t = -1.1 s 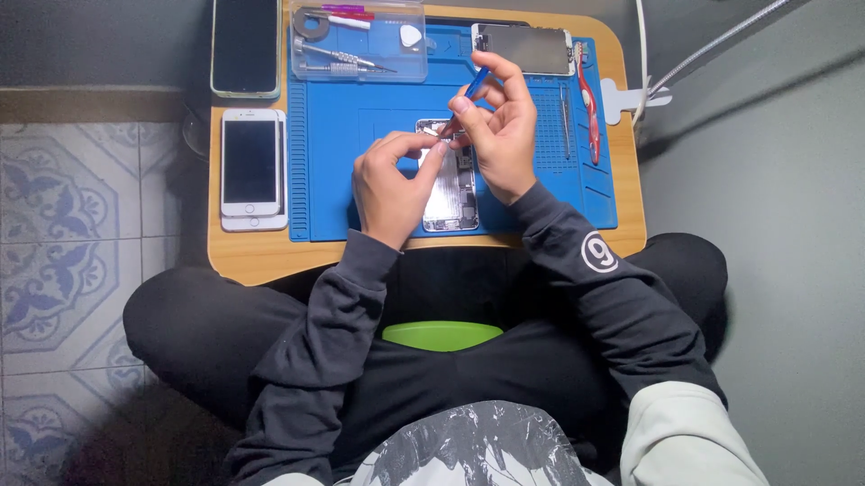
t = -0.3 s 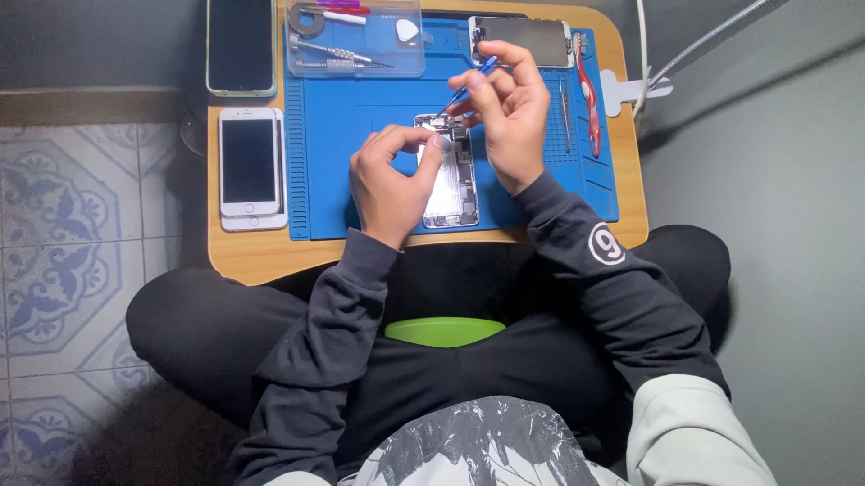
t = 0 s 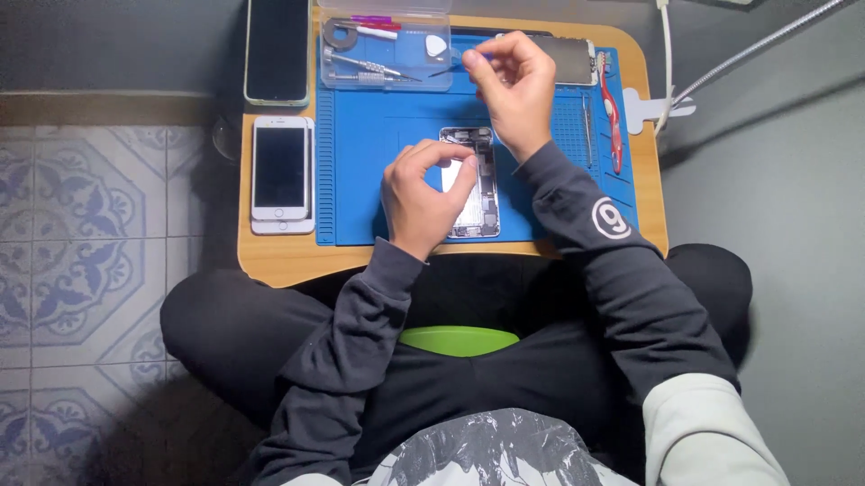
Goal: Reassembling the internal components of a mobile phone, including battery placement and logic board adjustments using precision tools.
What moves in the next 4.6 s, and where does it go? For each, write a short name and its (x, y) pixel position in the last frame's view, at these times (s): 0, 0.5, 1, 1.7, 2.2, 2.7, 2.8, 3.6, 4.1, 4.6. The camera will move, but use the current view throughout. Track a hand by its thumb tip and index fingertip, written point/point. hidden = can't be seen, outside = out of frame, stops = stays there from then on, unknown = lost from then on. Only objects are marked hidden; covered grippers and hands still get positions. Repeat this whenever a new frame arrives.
blue-handled screwdriver: (465, 66) (415, 55) (372, 45) stops
metal tweezers: (588, 130) (588, 130) (588, 130) (588, 130) (588, 130) (588, 130) (588, 130) hidden hidden (547, 135)
left hand: (469, 158)/(471, 159) (479, 167)/(477, 172) (485, 169)/(481, 176) (445, 145)/(451, 146) (456, 161)/(458, 161) (457, 165)/(458, 165) (458, 165)/(459, 165) (455, 160)/(458, 159) (455, 168)/(458, 166) (474, 169)/(473, 170)
right hand: (464, 55)/(473, 60) (382, 42)/(374, 35) (477, 60)/(475, 65) (505, 309)/(505, 310) (460, 296)/(465, 296) (458, 297)/(467, 300) (459, 297)/(469, 300) (588, 113)/(591, 113) (577, 110)/(573, 117) (541, 117)/(539, 106)

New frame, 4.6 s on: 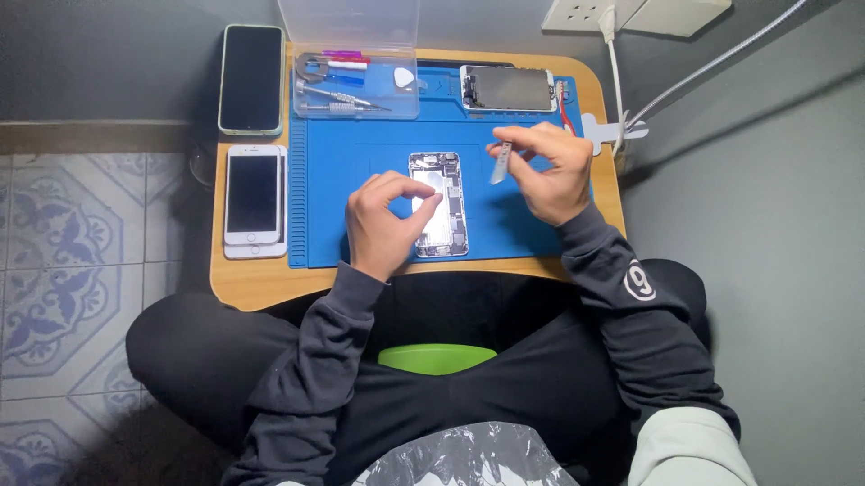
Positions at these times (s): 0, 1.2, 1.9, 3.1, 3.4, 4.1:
metal tweezers: (501, 161) (491, 162) (490, 164) (496, 170) (491, 183) (481, 200)
right hand: (494, 145)/(491, 135) (468, 167)/(461, 176) (467, 166)/(461, 178) (466, 174)/(462, 177) (461, 181)/(456, 181) (452, 192)/(448, 196)

